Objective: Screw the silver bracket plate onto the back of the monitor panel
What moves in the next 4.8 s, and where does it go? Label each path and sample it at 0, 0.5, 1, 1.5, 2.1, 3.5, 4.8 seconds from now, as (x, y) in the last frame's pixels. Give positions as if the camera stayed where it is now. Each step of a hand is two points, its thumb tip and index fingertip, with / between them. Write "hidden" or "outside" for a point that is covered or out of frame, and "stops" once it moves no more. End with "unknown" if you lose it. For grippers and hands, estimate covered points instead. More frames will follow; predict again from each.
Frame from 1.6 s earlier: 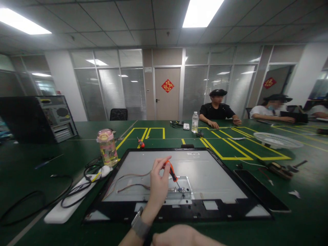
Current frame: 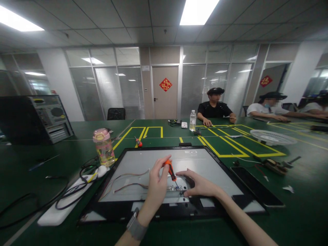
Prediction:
orange and black screwdriver: (172, 174) (172, 174) (172, 175) (174, 176) (171, 174) (173, 177) (159, 169)
left hand: (168, 165)/(172, 158) (168, 165)/(172, 157) (170, 167)/(173, 159) (173, 170)/(176, 161) (170, 169)/(172, 160) (170, 169)/(175, 159) (162, 163)/(160, 154)

